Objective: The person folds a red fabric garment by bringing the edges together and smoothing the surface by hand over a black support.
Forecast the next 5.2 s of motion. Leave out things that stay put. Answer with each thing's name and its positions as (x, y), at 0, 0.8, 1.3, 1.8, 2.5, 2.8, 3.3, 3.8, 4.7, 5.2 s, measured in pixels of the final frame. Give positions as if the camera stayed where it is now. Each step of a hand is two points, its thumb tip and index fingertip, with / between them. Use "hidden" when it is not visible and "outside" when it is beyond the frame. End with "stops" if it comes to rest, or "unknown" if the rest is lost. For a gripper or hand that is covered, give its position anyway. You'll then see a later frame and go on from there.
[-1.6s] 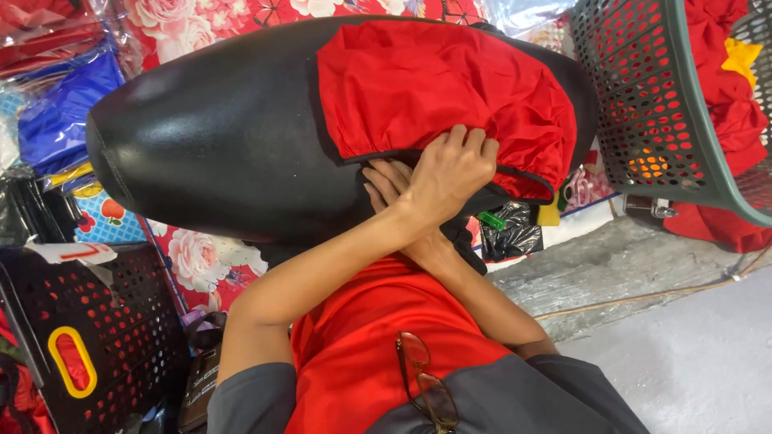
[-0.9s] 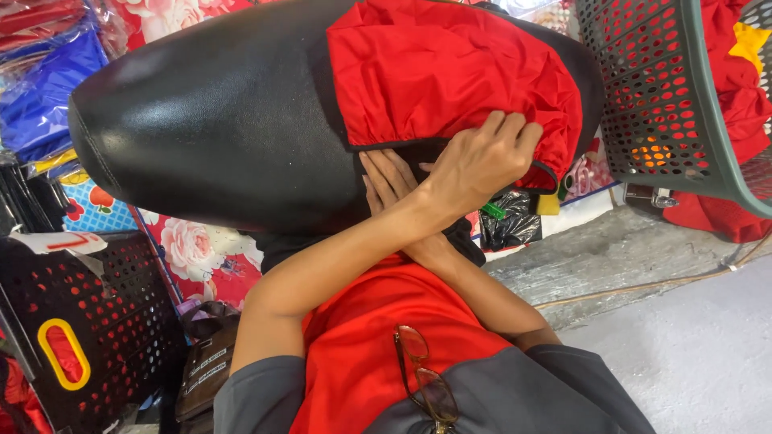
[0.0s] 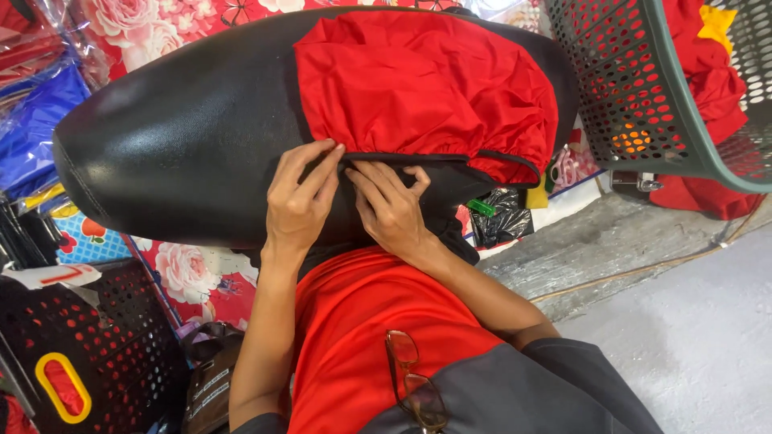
red fabric garment with black trim: (425, 90) (407, 90) (398, 98) (392, 90) (411, 84) (429, 83) (432, 83) (422, 83) (436, 77) (418, 73)
left hand: (332, 158)/(342, 145) (337, 159)/(349, 148) (344, 160)/(346, 149) (341, 159)/(344, 151) (347, 157)/(351, 150) (349, 154)/(355, 150) (350, 155)/(354, 148) (346, 158)/(347, 150) stops
right hand: (360, 182)/(346, 171) (391, 54)/(393, 49) outside/(320, 6) outside (465, 65)/(482, 59) (469, 165)/(480, 138) (466, 168)/(473, 136) (491, 166)/(496, 155) (593, 116)/(605, 123) (545, 112)/(547, 113)

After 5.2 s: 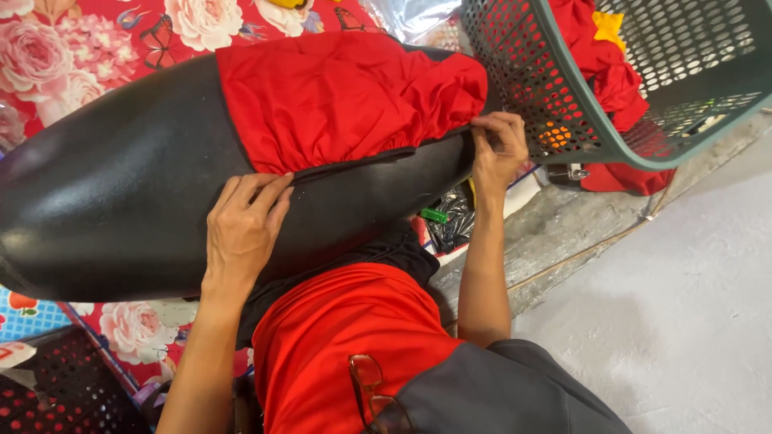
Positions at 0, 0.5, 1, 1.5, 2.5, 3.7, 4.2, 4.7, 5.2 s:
left hand: (286, 190)/(288, 182) (300, 190)/(296, 184) (332, 186)/(362, 161) (334, 181)/(366, 154) (321, 195)/(364, 152) (323, 195)/(363, 153) (324, 195)/(364, 153) (330, 190)/(366, 155) (330, 188)/(367, 154)
right hand: (471, 123)/(473, 124) (469, 129)/(467, 125) (461, 127)/(483, 131) (474, 127)/(491, 120) (387, 29)/(396, 25) (374, 31)/(419, 36) (453, 33)/(464, 60) (467, 147)/(472, 133) (479, 141)/(492, 125)

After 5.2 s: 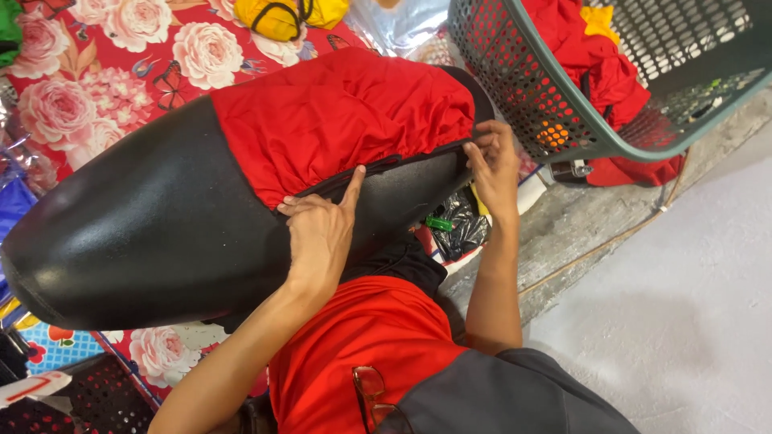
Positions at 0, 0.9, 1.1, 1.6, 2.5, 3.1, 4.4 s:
red fabric garment with black trim: (340, 118) (311, 124) (281, 132) (277, 132) (278, 131) (278, 135) (286, 134)
left hand: (328, 203)/(360, 167) (335, 213)/(358, 171) (340, 219)/(343, 187) (331, 229)/(320, 229) (278, 220)/(264, 207) (271, 212)/(269, 204) (271, 221)/(273, 217)
right hand: (471, 145)/(482, 128) (382, 136)/(409, 113) (282, 179)/(281, 164) (256, 219)/(247, 214) (276, 192)/(264, 193) (340, 171)/(327, 166) (346, 179)/(342, 181)

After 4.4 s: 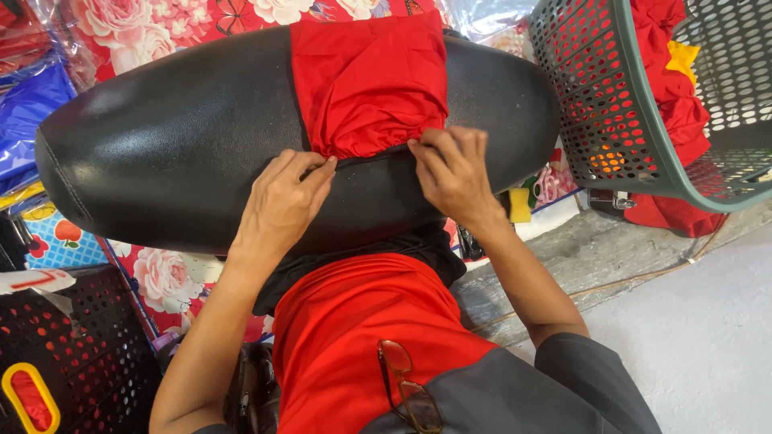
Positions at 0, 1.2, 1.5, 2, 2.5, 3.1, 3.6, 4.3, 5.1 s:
red fabric garment with black trim: (370, 84) (348, 102) (354, 102) (358, 98) (356, 104) (356, 102) (354, 100) (361, 135) (355, 104)
left hand: (329, 171)/(333, 168) (408, 183)/(406, 179) (424, 166)/(422, 181) (331, 130)/(325, 152) (293, 49)/(319, 26) (285, 30)/(293, 3) (321, 8)/(310, 9) (419, 52)/(424, 33) (323, 57)/(281, 68)
right hand: (415, 147)/(412, 149) (411, 124)/(412, 109) (419, 94)/(412, 83) (413, 115)/(416, 71) (414, 120)/(415, 71) (417, 116)/(409, 81) (415, 114)/(404, 77) (407, 118)/(409, 87) (410, 114)/(418, 72)

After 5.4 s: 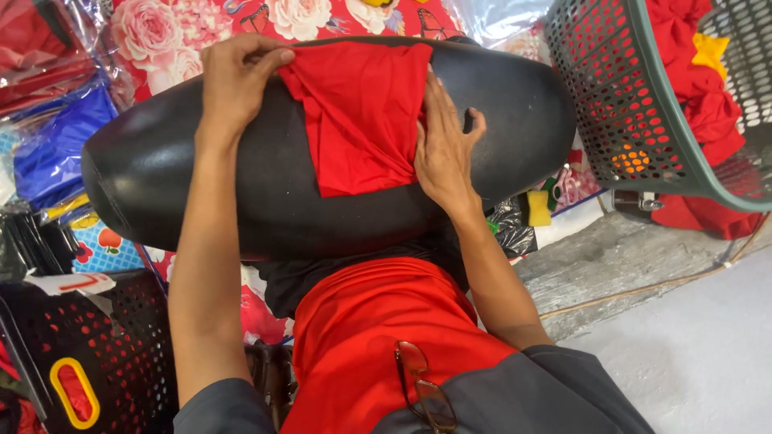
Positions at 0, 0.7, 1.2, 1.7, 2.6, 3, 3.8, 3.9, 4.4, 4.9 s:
red fabric garment with black trim: (361, 116) (362, 115) (366, 107) (369, 110) (367, 112) (374, 170) (380, 176) (381, 173) (375, 166) (373, 170)
left hand: (291, 53)/(290, 52) (273, 32)/(291, 21) (384, 138)/(390, 124) (409, 187)/(410, 157) (396, 138)/(386, 154) (382, 132)/(382, 145) (423, 136)/(413, 134) (422, 124)/(408, 132) (406, 109)/(394, 124) (398, 108)/(376, 132)
right hand: (424, 123)/(424, 80) (431, 130)/(423, 80) (428, 117)/(418, 110) (437, 117)/(415, 111) (430, 156)/(435, 144) (429, 161)/(442, 165) (427, 151)/(438, 135) (429, 142)/(437, 131) (417, 118)/(417, 106) (411, 116)/(405, 112)

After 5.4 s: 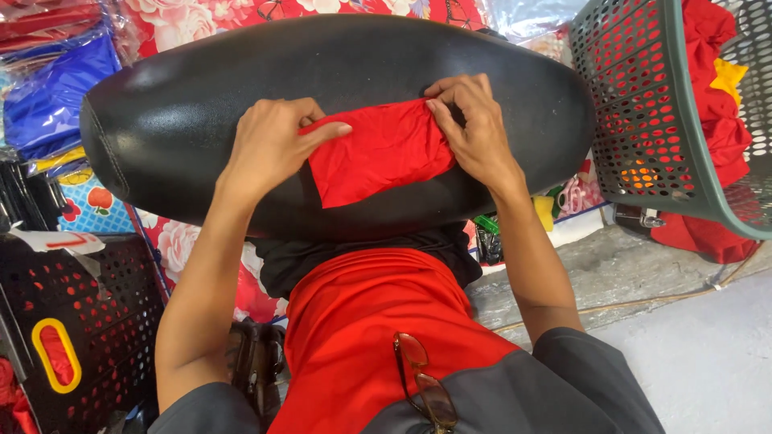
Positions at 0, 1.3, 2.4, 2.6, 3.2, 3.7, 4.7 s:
red fabric garment with black trim: (378, 151) (377, 142) (386, 137) (383, 139) (387, 140) (371, 140) (370, 141)
left hand: (350, 126)/(319, 133) (445, 176)/(439, 110) (421, 172)/(410, 103) (395, 166)/(383, 101) (390, 121)/(381, 71) (343, 206)/(325, 194) (453, 163)/(434, 96)
right hand: (432, 100)/(437, 112) (461, 100)/(454, 86) (444, 142)/(435, 114) stops

